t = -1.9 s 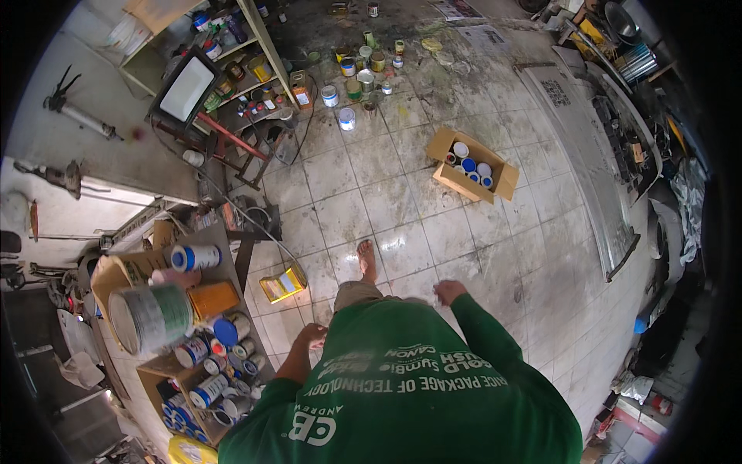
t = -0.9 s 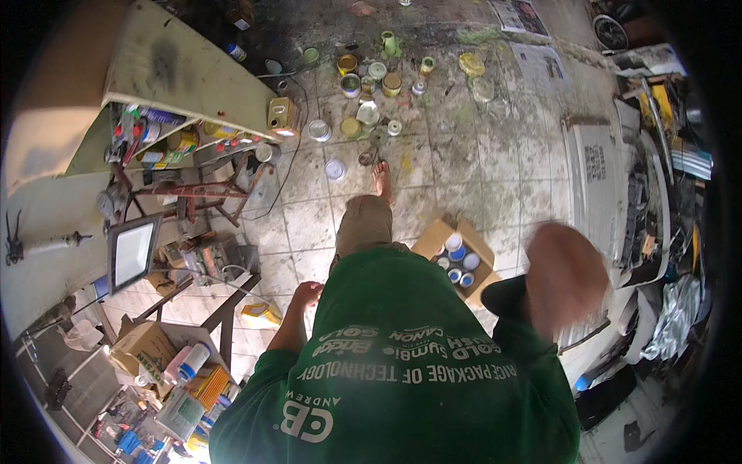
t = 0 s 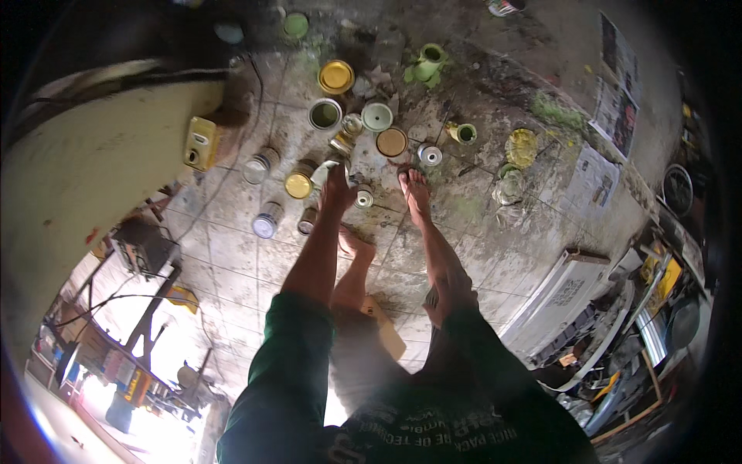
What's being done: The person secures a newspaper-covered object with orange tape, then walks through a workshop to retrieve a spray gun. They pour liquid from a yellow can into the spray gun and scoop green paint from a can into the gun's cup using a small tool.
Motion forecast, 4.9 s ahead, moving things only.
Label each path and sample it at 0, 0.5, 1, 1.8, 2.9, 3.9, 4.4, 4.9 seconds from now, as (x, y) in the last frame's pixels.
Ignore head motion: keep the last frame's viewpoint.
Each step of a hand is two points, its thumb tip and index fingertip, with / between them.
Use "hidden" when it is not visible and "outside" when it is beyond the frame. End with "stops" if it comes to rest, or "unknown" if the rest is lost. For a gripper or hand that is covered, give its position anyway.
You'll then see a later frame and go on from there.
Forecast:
round yellow can of green paint: (336, 79) (336, 79) (336, 79) (336, 79) (365, 252) (373, 251) (374, 253) (380, 247)
round gold paint can lid: (335, 77) (335, 77) (335, 77) (335, 77) (356, 259) (365, 263) (366, 264) (369, 258)
small open metal tin: (351, 124) (360, 143) (306, 145) hidden (303, 151) stops
left hand: (356, 183)/(343, 156) (373, 151)/(364, 130) (314, 153)/(293, 141) (350, 95)/(328, 61) (368, 268)/(342, 239) (381, 270)/(348, 256) (380, 272)/(349, 257) (385, 265)/(352, 250)
right hand: (426, 308)/(442, 273) (442, 309)/(452, 280) (436, 305)/(446, 277) (439, 302)/(451, 273) (438, 300)/(444, 281) stops

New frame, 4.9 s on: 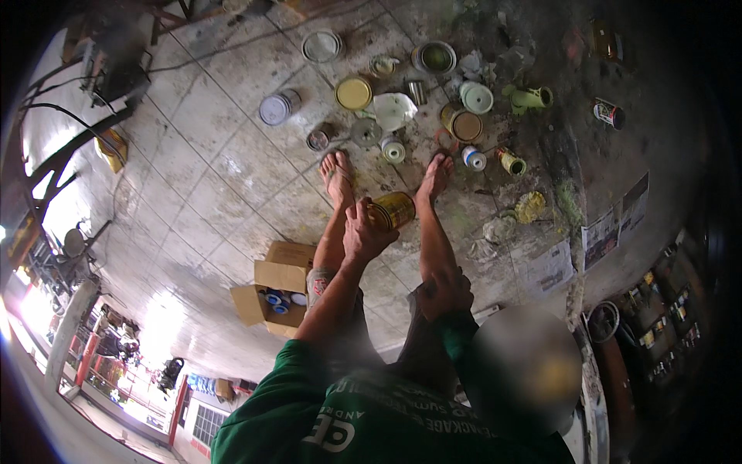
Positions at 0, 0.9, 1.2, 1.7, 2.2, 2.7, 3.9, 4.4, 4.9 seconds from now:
round yellow can of green paint: (391, 211) (222, 302) (253, 279) (364, 200) (532, 95) (603, 36) (609, 55) (633, 258) (516, 345)
round gold paint can lid: (377, 216) (202, 301) (227, 281) (320, 209) (509, 92) (597, 26) hidden hidden hidden
left hand: (394, 233)/(367, 198) (237, 310)/(189, 283) unknown
right hand: (425, 288)/(438, 270) (464, 288)/(469, 273) (514, 296)/(518, 287) (588, 262)/(590, 249) (639, 196)/(639, 193) unknown

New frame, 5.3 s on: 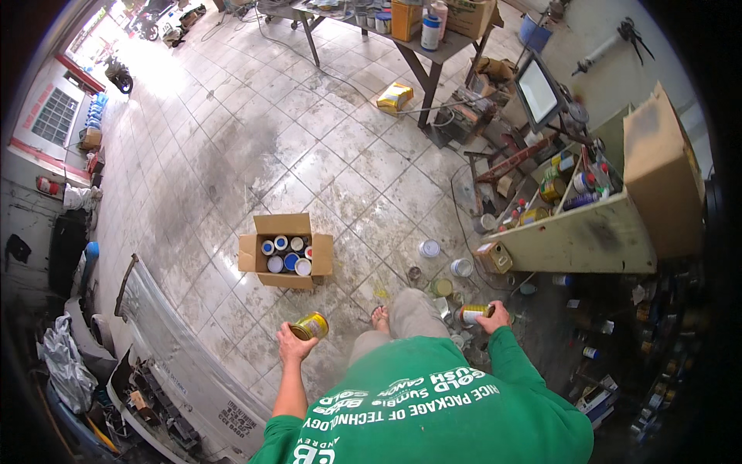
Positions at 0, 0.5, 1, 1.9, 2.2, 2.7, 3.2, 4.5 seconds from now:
round yellow can of green paint: (310, 328) hidden hidden outside outside outside stops
round gold paint can lid: (299, 332) hidden hidden outside outside outside stops
small paint can with yellow lid: (474, 313) (443, 235) (355, 95) (328, 7) (333, 3) (338, 3) outside outside
left hand: (316, 341)/(289, 325) (293, 282)/(271, 275) (258, 183)/(242, 183) outside outside outside outside outside
right hand: (478, 320)/(493, 306) (442, 234)/(459, 223) (356, 97)/(369, 90) (324, 10)/(335, 6) (328, 7)/(340, 3) (334, 7)/(348, 3) (330, 2)/outside (319, 5)/(320, 6)

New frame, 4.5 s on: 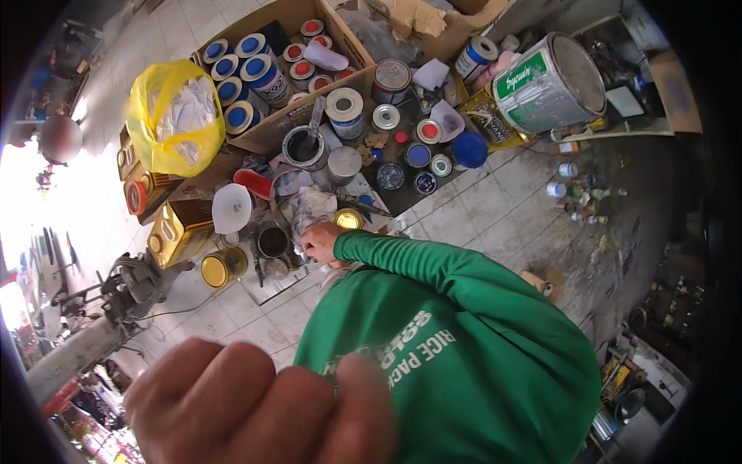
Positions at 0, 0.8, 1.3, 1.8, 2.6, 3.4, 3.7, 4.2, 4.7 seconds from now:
stained white rag: (312, 212) (301, 202) (352, 187) (358, 184) (278, 288) (270, 334) (284, 262) (280, 337) (335, 179)
long metal paint spatula: (315, 119) (315, 114) (269, 150) (272, 192) (258, 273) (308, 341) (321, 356) (301, 350) (279, 343)
left hand: (384, 418)/(337, 372) (312, 130)/(302, 117) (262, 145)/(263, 151) (262, 199)/(264, 198) (248, 315)/(248, 312) (296, 351)/(302, 354) (323, 368)/(334, 375) (305, 361)/(316, 367) (299, 369)/(311, 379)
right hand: (308, 252)/(308, 250) (312, 201)/(313, 200) (380, 162)/(374, 164) (389, 153)/(377, 151) (291, 274)/(266, 272) (259, 330)/(265, 324) (272, 256)/(282, 253) (265, 327)/(267, 322) (326, 165)/(329, 150)

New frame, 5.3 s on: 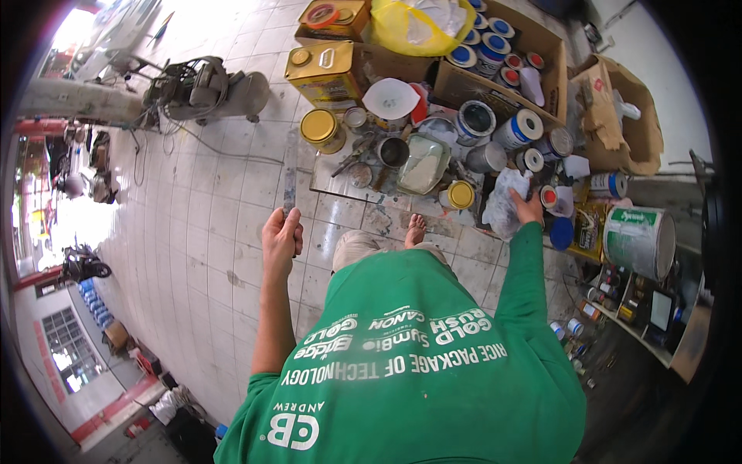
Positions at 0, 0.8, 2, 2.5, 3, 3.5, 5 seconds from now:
round gold paint can lid: (319, 125) (325, 126) (358, 53) (421, 175) (421, 175) (421, 175) hidden
long metal paint spatula: (290, 186) (280, 158) (260, 170) (231, 154) (281, 117) (310, 123) (324, 121)
left hand: (295, 209)/(296, 221) (265, 178)/(266, 176) (256, 190)/(262, 179) (238, 161)/(234, 156) (288, 114)/(286, 109) (321, 120)/(318, 123) (328, 128)/(332, 123)
right hand: (514, 190)/(531, 187) (319, 151)/(319, 111) (358, 43)/(348, 44) (372, 101)/(371, 107) (346, 170)/(352, 174) (350, 175)/(363, 176) (353, 174)/(372, 183)

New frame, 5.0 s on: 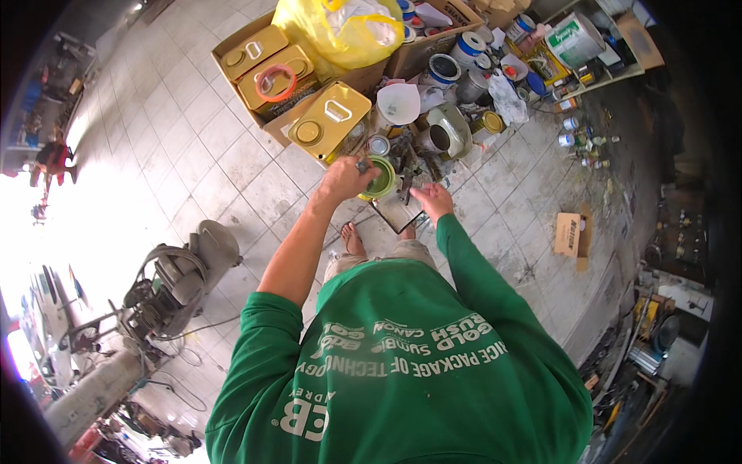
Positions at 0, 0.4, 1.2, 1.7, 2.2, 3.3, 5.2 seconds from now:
long metal paint spatula: (365, 171) (356, 173) (364, 167) (363, 172) (368, 170) (356, 155) hidden
metal spray gun with cup: (420, 154) (419, 150) (487, 216) (475, 219) (470, 214) (459, 203) (463, 218)
left hand: (378, 170)/(370, 166) (369, 170)/(362, 167) (376, 167)/(369, 164) (377, 173)/(371, 170) (380, 168)/(373, 166) (370, 169)/(363, 168) (315, 161)/(311, 155)
right hand: (408, 189)/(419, 182) (393, 166)/(401, 163) (472, 239)/(471, 222) (462, 244)/(468, 227) (458, 234)/(462, 219) (448, 228)/(447, 210) (461, 238)/(463, 229)

